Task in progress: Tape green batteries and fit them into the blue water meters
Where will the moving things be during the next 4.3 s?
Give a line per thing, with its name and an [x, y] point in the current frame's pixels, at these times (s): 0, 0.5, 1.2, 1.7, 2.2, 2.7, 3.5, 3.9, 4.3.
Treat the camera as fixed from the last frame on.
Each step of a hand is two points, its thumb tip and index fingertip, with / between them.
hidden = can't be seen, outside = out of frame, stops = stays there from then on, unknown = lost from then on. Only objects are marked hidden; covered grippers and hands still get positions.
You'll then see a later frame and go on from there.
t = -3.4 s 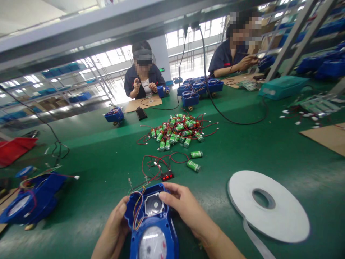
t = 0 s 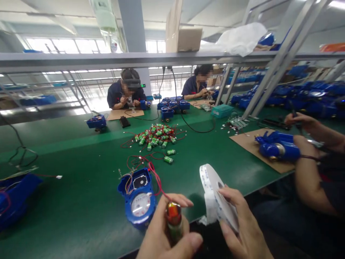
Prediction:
white double-sided tape roll: [218, 198] [224, 213] [226, 209] [222, 210] [222, 209] [221, 208] [220, 206] [218, 209] [216, 208]
green battery with red lead: [174, 221] [198, 229] [193, 204] [191, 204] [191, 204] [190, 203] [192, 201] [190, 203] [192, 211]
left hand: [206, 234]/[190, 210] [226, 236]/[206, 225] [196, 208]/[193, 194] [194, 210]/[190, 195] [193, 208]/[192, 196] [193, 208]/[194, 197] [188, 204]/[192, 191] [189, 210]/[191, 196] [198, 227]/[192, 205]
right hand: [223, 215]/[220, 192] [219, 228]/[223, 200] [222, 229]/[215, 203] [217, 230]/[205, 202] [216, 227]/[204, 200] [213, 225]/[200, 198] [212, 219]/[200, 197] [216, 226]/[199, 200] [216, 230]/[199, 202]

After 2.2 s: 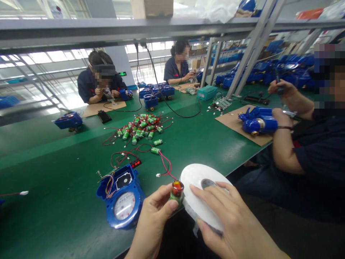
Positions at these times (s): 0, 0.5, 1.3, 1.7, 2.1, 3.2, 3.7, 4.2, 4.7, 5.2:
white double-sided tape roll: [208, 194] [207, 193] [207, 191] [205, 194] [203, 193] [201, 185] [189, 163] stops
green battery with red lead: [177, 194] [176, 194] [178, 190] [176, 193] [178, 201] [132, 221] [150, 215] [137, 190] [129, 175] [82, 180]
left hand: [179, 199]/[179, 186] [179, 199]/[180, 186] [174, 195]/[178, 181] [176, 201]/[178, 185] [185, 217]/[179, 194] [131, 219]/[128, 205] [145, 227]/[145, 218] [109, 215]/[88, 202] [93, 194]/[102, 188] [72, 179]/[101, 168]
right hand: [203, 213]/[189, 188] [200, 212]/[186, 187] [198, 205]/[186, 185] [203, 211]/[186, 188] [203, 216]/[185, 191] [196, 199]/[187, 181] [171, 225]/[167, 198] unknown

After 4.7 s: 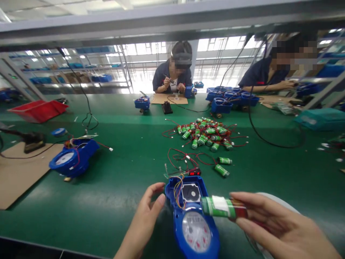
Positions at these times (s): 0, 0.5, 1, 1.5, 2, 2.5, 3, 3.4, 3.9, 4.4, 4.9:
green battery with red lead: [224, 208] [174, 182] [172, 187] [170, 190] [168, 191] [168, 191] [169, 190] [173, 191] [173, 190] [171, 192] [171, 192]
left hand: [163, 192]/[163, 185] [151, 165]/[172, 166] [150, 160]/[174, 163] [180, 221]/[169, 181] [179, 215]/[171, 182] [179, 215]/[173, 182] [178, 218]/[170, 183] [169, 182]/[172, 182] [177, 184]/[180, 179] unknown
right hand: [235, 219]/[230, 198] [191, 188]/[181, 179] [182, 189]/[171, 185] [177, 195]/[169, 193] [173, 194]/[168, 193] [175, 199]/[167, 189] [175, 199]/[165, 186] [209, 195]/[199, 183] [230, 204]/[224, 196] [251, 206]/[241, 199] [221, 154]/[214, 154]

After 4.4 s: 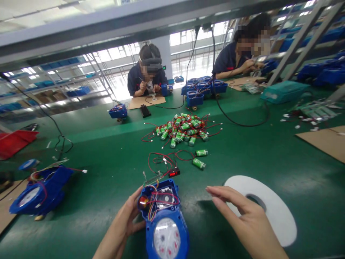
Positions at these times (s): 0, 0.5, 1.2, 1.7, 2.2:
right hand: [215, 196]/[208, 191] [190, 150]/[185, 151] [167, 150]/[171, 161] [158, 156]/[165, 163] [155, 153]/[160, 162]

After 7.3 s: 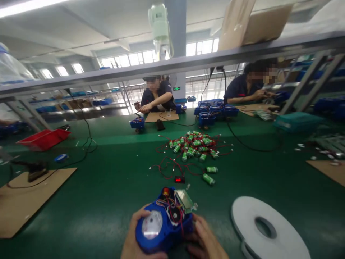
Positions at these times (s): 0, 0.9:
left hand: [165, 248]/[147, 213] [149, 225]/[136, 211]

